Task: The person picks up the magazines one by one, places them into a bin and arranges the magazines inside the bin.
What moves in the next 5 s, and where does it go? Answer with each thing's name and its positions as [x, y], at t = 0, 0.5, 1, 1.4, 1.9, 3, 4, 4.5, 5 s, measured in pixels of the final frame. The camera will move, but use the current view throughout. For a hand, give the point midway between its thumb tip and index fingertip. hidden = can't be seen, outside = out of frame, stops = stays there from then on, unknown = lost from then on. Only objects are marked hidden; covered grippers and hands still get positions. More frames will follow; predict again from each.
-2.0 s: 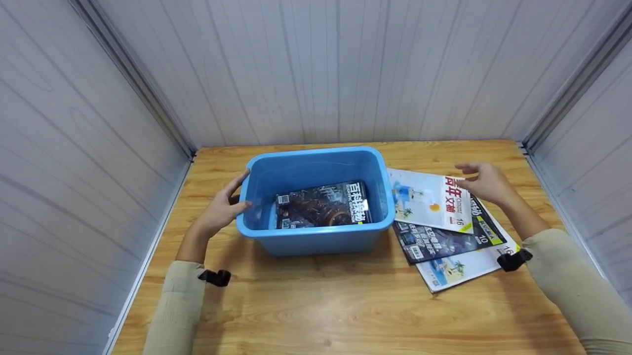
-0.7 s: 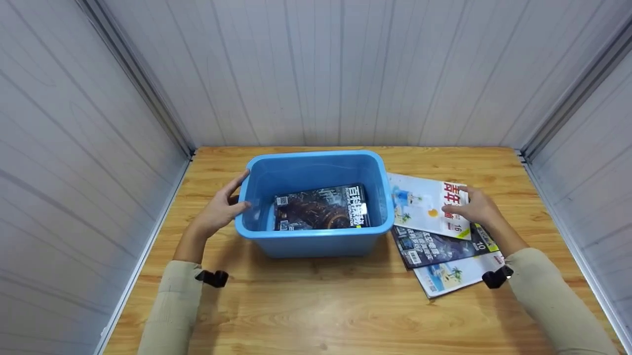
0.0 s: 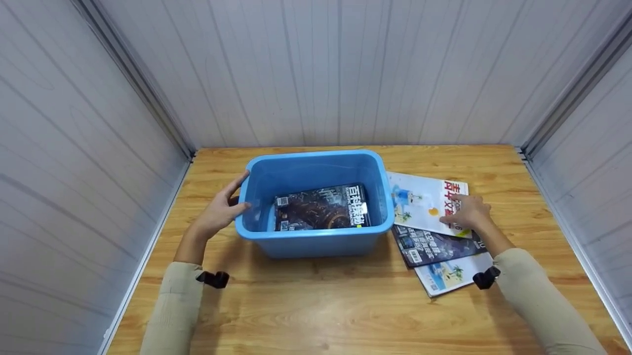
white magazine with red title: [427, 203] [426, 203] [428, 202] [428, 202] [428, 201] [429, 193] [433, 185] [438, 171] [446, 158]
right hand: [444, 207] [445, 206] [445, 204] [444, 202] [447, 198] [450, 186] [457, 178] [468, 166] [481, 157]

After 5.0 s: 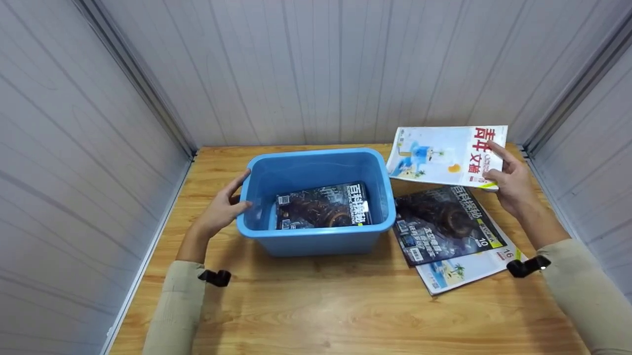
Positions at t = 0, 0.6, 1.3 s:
white magazine with red title: [447, 156] [453, 145] [444, 136]
right hand: [482, 155] [490, 150] [483, 141]

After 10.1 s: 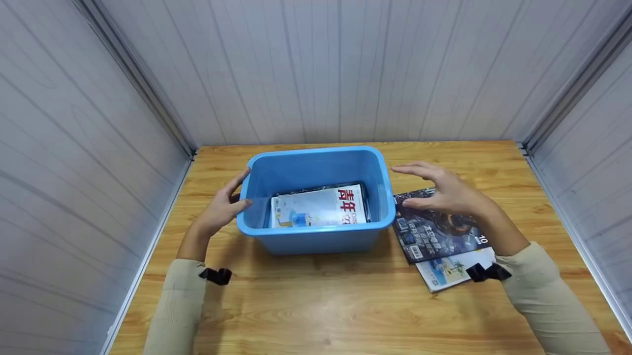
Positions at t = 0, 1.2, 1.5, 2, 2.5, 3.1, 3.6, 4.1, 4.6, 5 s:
right hand: [396, 184] [445, 189] [453, 186] [459, 201] [459, 206] [454, 211] [456, 211] [457, 212] stops

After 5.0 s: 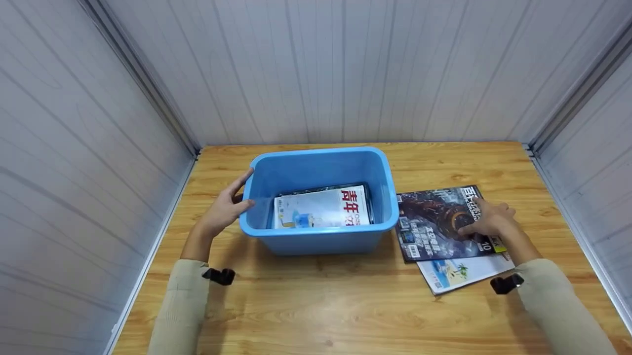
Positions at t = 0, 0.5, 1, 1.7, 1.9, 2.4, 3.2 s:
dark magazine with creature cover: [445, 223] [446, 223] [444, 226] [438, 224] [437, 223] [441, 215] [451, 208]
right hand: [466, 213] [472, 205] [466, 214] [463, 212] [463, 210] [467, 204] [477, 197]

